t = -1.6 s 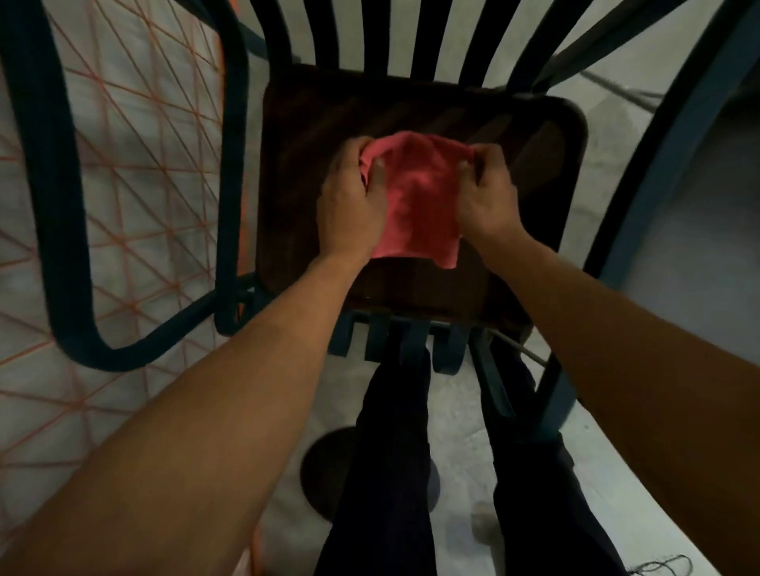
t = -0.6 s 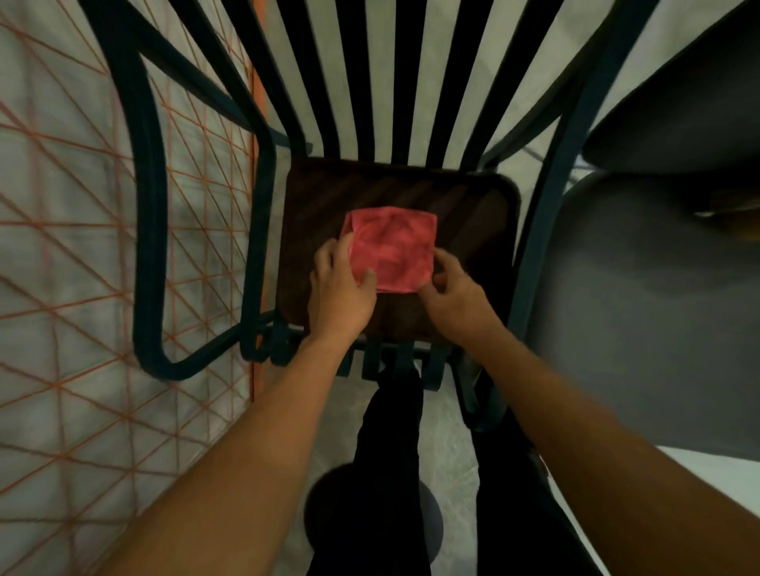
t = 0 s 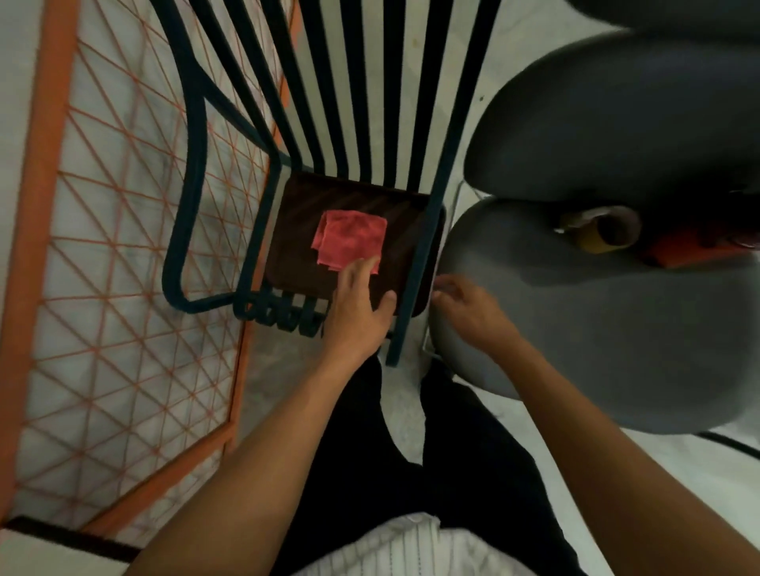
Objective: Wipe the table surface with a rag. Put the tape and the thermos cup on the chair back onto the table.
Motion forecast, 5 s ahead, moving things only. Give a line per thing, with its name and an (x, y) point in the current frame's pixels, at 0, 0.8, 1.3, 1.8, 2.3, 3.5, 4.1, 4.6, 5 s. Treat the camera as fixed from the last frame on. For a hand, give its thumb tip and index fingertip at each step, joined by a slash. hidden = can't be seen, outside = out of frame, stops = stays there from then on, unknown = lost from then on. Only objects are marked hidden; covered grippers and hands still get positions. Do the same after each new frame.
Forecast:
yellow tape roll: (608, 229) (608, 229) (608, 229) (608, 229) (608, 229) (608, 229) (608, 229) (606, 227) (607, 260)
small clear spray bottle: (571, 222) (571, 222) (571, 222) (571, 222) (571, 222) (571, 222) (571, 222) (584, 218) (577, 242)
left hand: (393, 290)/(377, 252) (490, 363)/(478, 304) (518, 418)/(514, 359) (622, 457)/(602, 398) (717, 435)/(695, 375) (646, 243)/(631, 198) (604, 224)/(595, 187) (587, 222)/(577, 206) (587, 245)/(575, 233)
right hand: (436, 293)/(436, 280) (554, 395)/(563, 364) (581, 423)/(596, 392) (702, 468)/(703, 434) outside (672, 278)/(707, 238) (605, 253)/(635, 217) (601, 227)/(640, 199) (596, 274)/(635, 237)

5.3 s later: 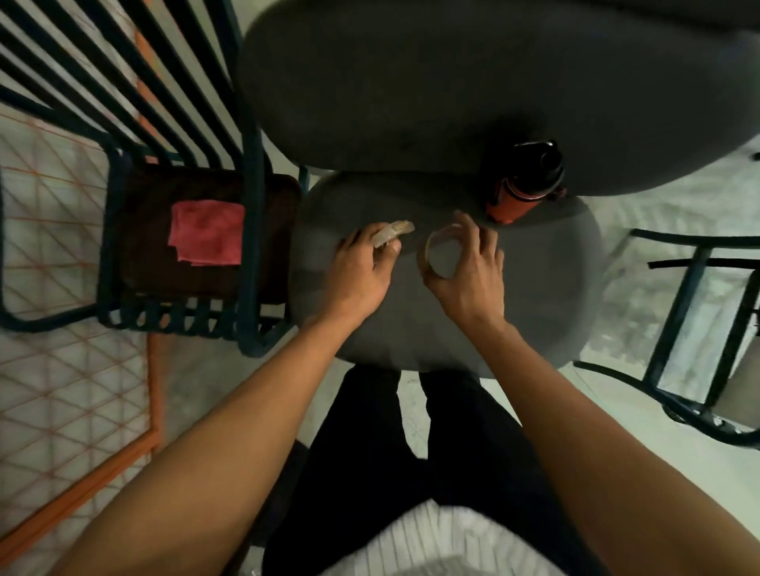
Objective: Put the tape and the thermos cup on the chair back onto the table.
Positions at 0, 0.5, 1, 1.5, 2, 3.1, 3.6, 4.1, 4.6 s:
yellow tape roll: (445, 254) (444, 277) (429, 392) outside outside outside outside outside outside
small clear spray bottle: (388, 236) (354, 302) (312, 525) outside outside outside outside outside outside
left hand: (395, 242)/(389, 228) (361, 305)/(362, 278) outside/(257, 524) outside outside outside outside outside outside
right hand: (421, 268)/(457, 214) (419, 317)/(458, 221) (419, 480)/(441, 367) outside outside outside outside outside outside

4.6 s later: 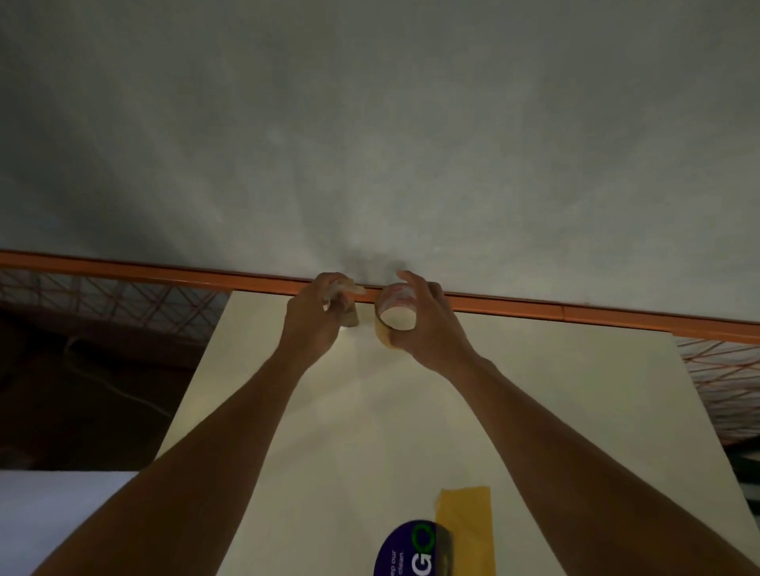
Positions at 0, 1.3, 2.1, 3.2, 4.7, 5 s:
left hand: (342, 298)/(350, 282) outside unknown
right hand: (383, 336)/(400, 273) outside unknown

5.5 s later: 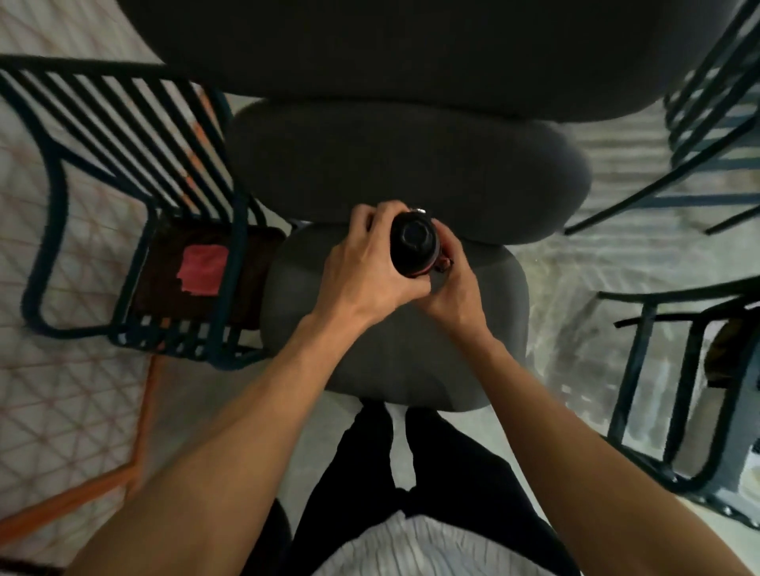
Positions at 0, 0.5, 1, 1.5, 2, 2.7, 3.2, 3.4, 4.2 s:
orange thermos with black lid: (416, 246) (258, 366) outside outside outside outside outside outside outside
left hand: (430, 280)/(405, 211) (288, 427)/(196, 339) outside unknown
right hand: (399, 282)/(433, 226) (251, 428)/(286, 330) outside outside outside outside outside outside outside

